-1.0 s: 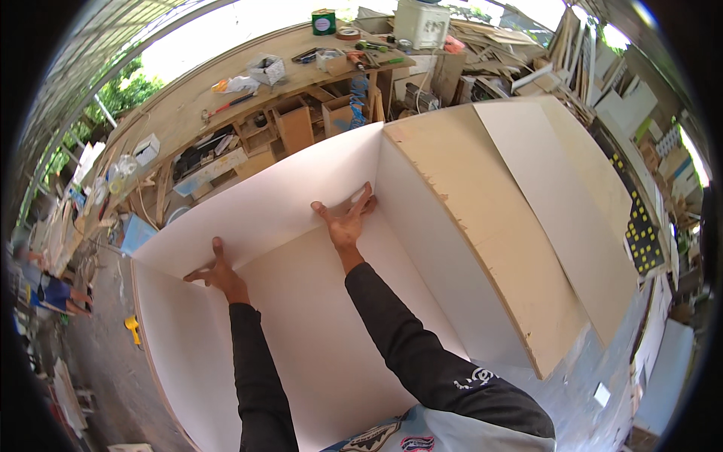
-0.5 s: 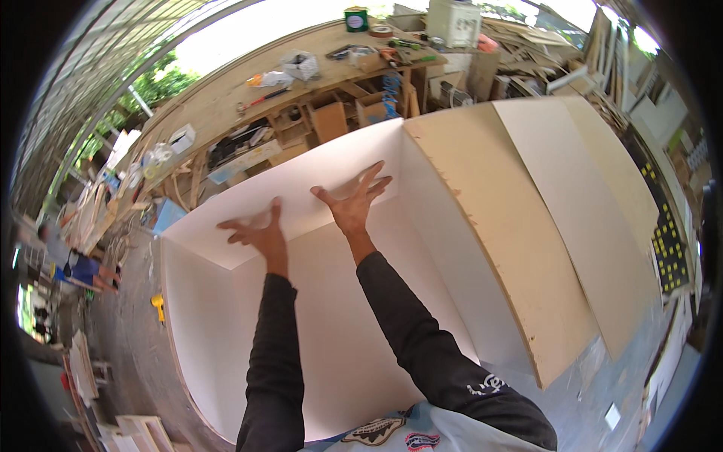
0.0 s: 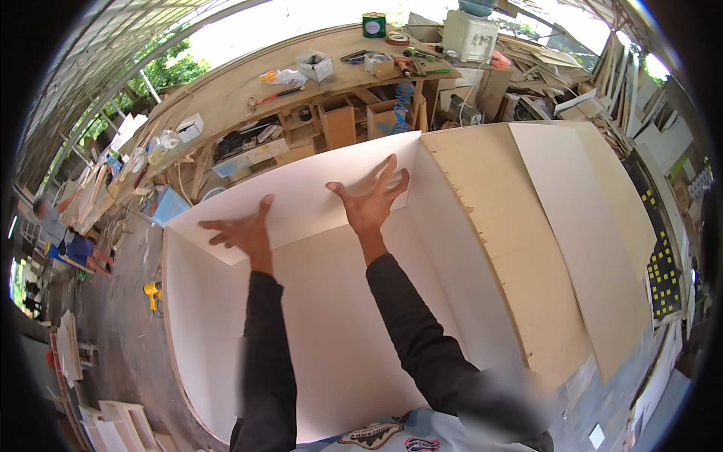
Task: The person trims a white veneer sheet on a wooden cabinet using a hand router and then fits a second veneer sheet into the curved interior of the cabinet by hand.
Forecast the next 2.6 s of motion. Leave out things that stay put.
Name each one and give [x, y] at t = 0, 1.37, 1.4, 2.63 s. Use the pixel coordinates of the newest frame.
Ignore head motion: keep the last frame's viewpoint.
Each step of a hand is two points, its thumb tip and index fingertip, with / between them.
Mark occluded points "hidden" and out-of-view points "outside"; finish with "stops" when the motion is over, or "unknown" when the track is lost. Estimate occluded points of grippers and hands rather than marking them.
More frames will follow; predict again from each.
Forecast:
white veneer sheet: [303, 198] [305, 195] [306, 197] [242, 210]
left hand: [270, 199]/[205, 225] [256, 199]/[200, 230] [259, 202]/[202, 230] [256, 297]/[250, 272]
right hand: [331, 188]/[400, 159] [363, 208]/[401, 185] [364, 206]/[397, 184] [414, 159]/[420, 150]

